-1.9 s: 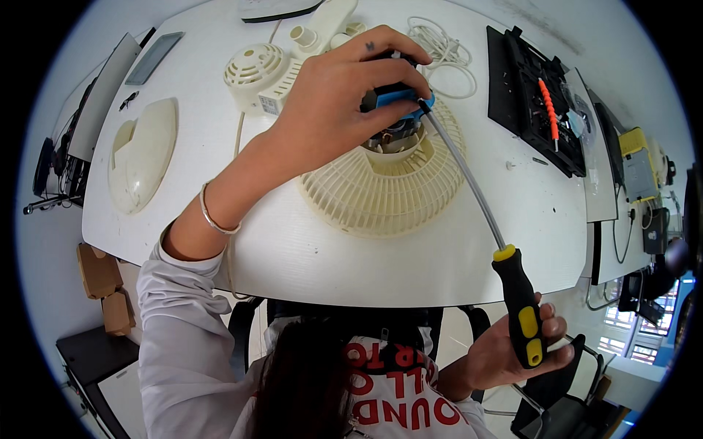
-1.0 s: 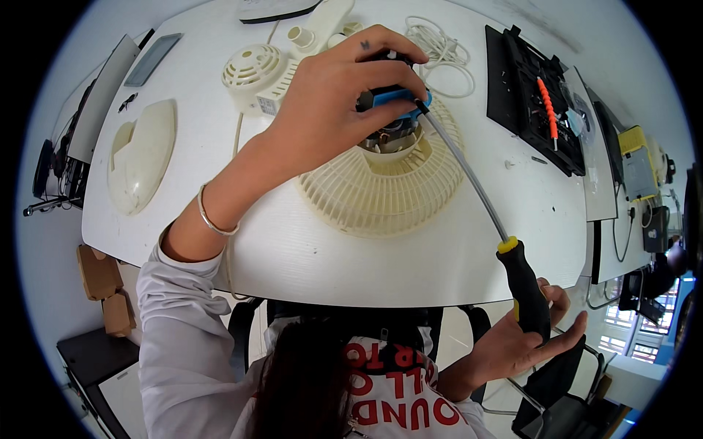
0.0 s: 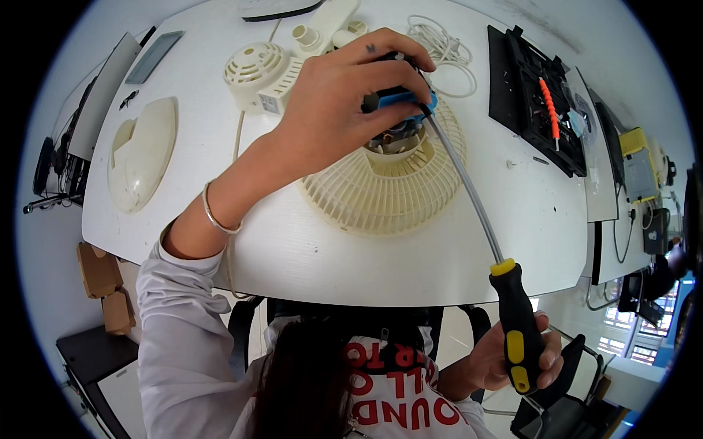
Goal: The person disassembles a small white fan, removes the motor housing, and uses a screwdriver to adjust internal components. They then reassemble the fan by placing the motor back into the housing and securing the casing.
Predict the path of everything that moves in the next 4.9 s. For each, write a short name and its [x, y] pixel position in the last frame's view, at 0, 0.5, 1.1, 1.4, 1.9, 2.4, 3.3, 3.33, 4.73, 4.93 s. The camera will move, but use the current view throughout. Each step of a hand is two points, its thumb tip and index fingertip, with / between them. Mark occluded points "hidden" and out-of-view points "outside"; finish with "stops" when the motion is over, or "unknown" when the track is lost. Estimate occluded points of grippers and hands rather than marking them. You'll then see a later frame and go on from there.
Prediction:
black and yellow screwdriver: [502, 264] [499, 268] [515, 277] [507, 269] [504, 266] [551, 351] [546, 299] [551, 280] [593, 206] [560, 236]
fan motor with cream grille: [391, 154] [391, 155] [391, 155] [391, 154] [392, 155] [407, 123] [407, 123] [407, 123] [404, 147] [409, 148]
small metal screw: [422, 104] [423, 105] [426, 110] hidden hidden hidden [509, 251] [514, 237] [511, 153] [511, 153]
left hand: [405, 109]/[418, 102] [404, 109]/[414, 102] [410, 112]/[414, 104] [411, 114]/[431, 99] [413, 115]/[424, 109] [423, 145]/[460, 117] [454, 220]/[491, 160] [442, 186]/[475, 127] [392, 122]/[426, 67] [395, 125]/[433, 69]
right hand: [482, 397]/[526, 394] [479, 387]/[522, 397] [544, 359]/[584, 331] [549, 348]/[580, 318] [551, 339]/[579, 305] [603, 384]/[616, 363] [511, 252]/[531, 259] [518, 237]/[537, 242] [597, 214]/[624, 195] [603, 260]/[619, 231]

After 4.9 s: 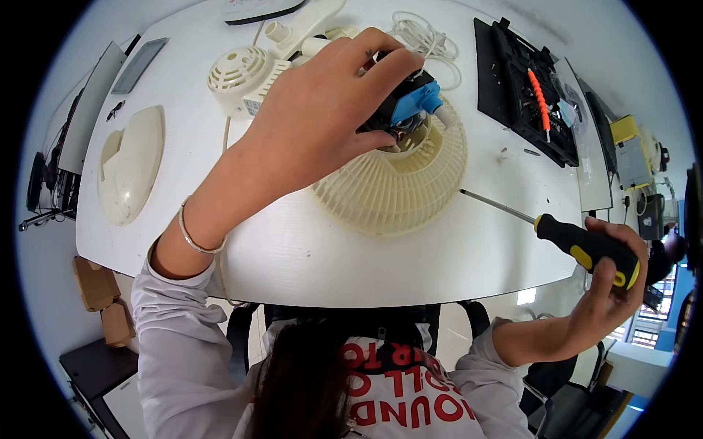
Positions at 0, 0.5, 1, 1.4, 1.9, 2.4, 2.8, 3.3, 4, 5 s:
black and yellow screwdriver: [555, 230] [530, 226] [492, 208] [488, 205] [484, 236] [475, 249] [472, 244] [478, 253] [485, 249] [485, 243]
right hand: [599, 254]/[614, 222] [579, 278]/[574, 247] [546, 258]/[538, 232] [545, 261]/[538, 232] [527, 323]/[543, 281] [490, 331]/[515, 318] [478, 317]/[489, 322] [486, 361]/[532, 351] [518, 360]/[535, 339] [504, 362]/[555, 322]

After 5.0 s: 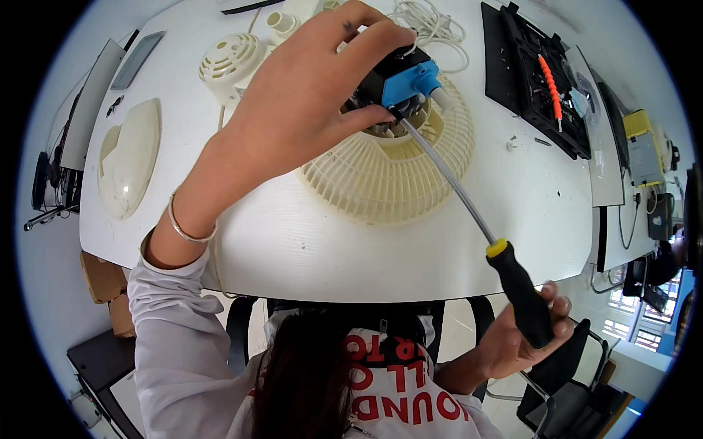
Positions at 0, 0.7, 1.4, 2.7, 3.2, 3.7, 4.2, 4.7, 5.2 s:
black and yellow screwdriver: [491, 239] [476, 227] [485, 238] [469, 254] [489, 238] [461, 261] [463, 255] [473, 249] [468, 250]
small metal screw: [392, 109] [383, 110] [375, 111] [377, 106] [373, 107] [383, 106] [373, 106] stops
left hand: [384, 110]/[412, 38] [381, 117]/[407, 108] [370, 112]/[394, 92] [368, 113]/[383, 91] stops
right hand: [504, 368]/[560, 329] [529, 327]/[571, 276] [504, 330]/[555, 309] [475, 338]/[518, 346] [516, 331]/[550, 318] [450, 357]/[499, 385] [478, 383]/[509, 365] [494, 357]/[507, 356] [504, 360]/[506, 364]

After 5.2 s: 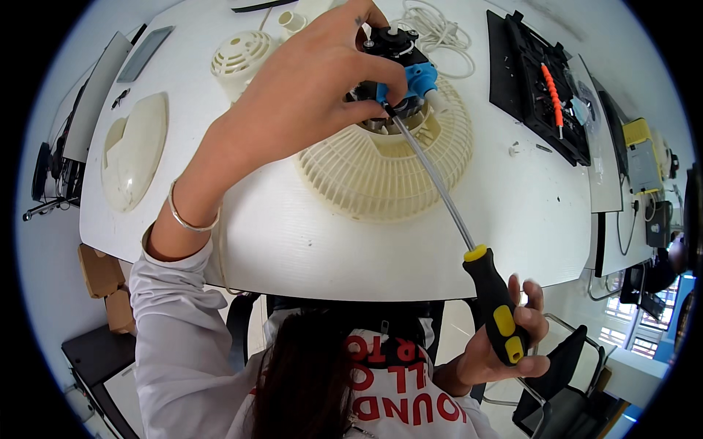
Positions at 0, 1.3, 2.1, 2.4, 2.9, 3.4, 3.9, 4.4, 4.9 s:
black and yellow screwdriver: [472, 248] [477, 244] [467, 251] [475, 249] [485, 241] [486, 240] [480, 249] [489, 274] [489, 264]
left hand: [378, 114]/[395, 92] [376, 114]/[393, 92] [377, 109]/[393, 91] [376, 110]/[393, 92] [365, 103]/[381, 100] [371, 105]/[385, 99] [374, 107]/[383, 100] [389, 107]/[380, 98] [391, 105]/[381, 97]
right hand: [508, 356]/[510, 359] [496, 351]/[517, 356] [529, 360]/[552, 340] [476, 373]/[568, 352] [518, 353]/[573, 326] [520, 345]/[572, 328] [507, 359]/[548, 337] [536, 355]/[575, 317] [539, 333]/[571, 296]

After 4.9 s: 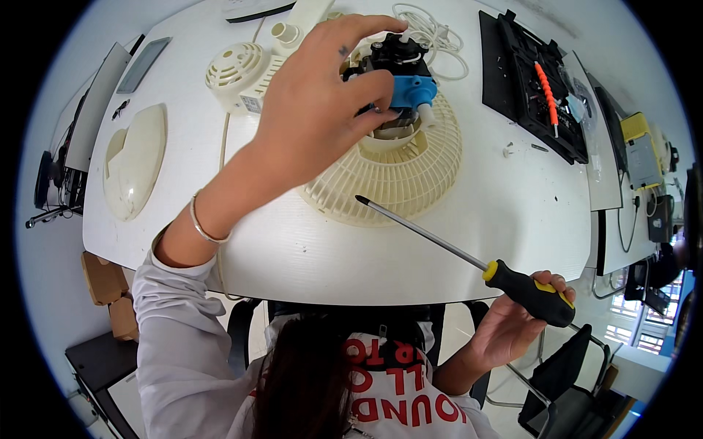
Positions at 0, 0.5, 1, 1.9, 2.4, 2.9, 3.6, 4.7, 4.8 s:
black and yellow screwdriver: [484, 267] [535, 332] [486, 349] [541, 183] [531, 186] [567, 302] [473, 239] [430, 254] [431, 254]
fan motor with cream grille: [383, 135] [387, 123] [387, 123] [396, 141] [406, 132] [399, 131] [391, 135] stops
small metal screw: [386, 110] [426, 166] [478, 259] [521, 171] [513, 152] stops
left hand: [380, 112]/[369, 104] [400, 145]/[401, 111] [453, 258]/[472, 243] [396, 125]/[429, 91] [367, 118]/[409, 75] [367, 118]/[406, 84] [363, 105]/[391, 74] stops
right hand: [535, 335]/[569, 297] [602, 339]/[612, 313] [443, 287]/[493, 312] [527, 176]/[542, 168] [526, 188]/[540, 174] [621, 342]/[620, 298] [522, 304]/[513, 267] [419, 333]/[465, 297] [420, 335]/[464, 297]

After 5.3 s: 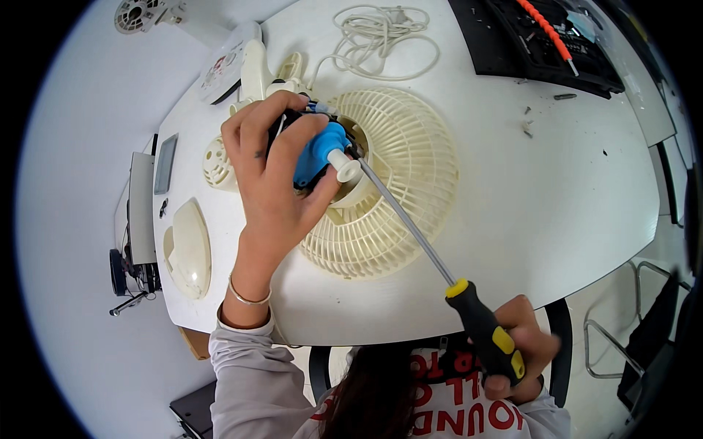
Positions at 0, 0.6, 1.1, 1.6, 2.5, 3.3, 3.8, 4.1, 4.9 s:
black and yellow screwdriver: [454, 284] [449, 285] [462, 266] [437, 281] [469, 260] [485, 255] [467, 277] [465, 276] [480, 260]
right hand: [463, 400]/[495, 338] [459, 411]/[524, 355] [475, 346]/[466, 369] [445, 382]/[493, 366] [486, 323]/[513, 320] [523, 347]/[561, 321] [467, 363]/[535, 369] [464, 383]/[516, 388] [504, 343]/[557, 347]

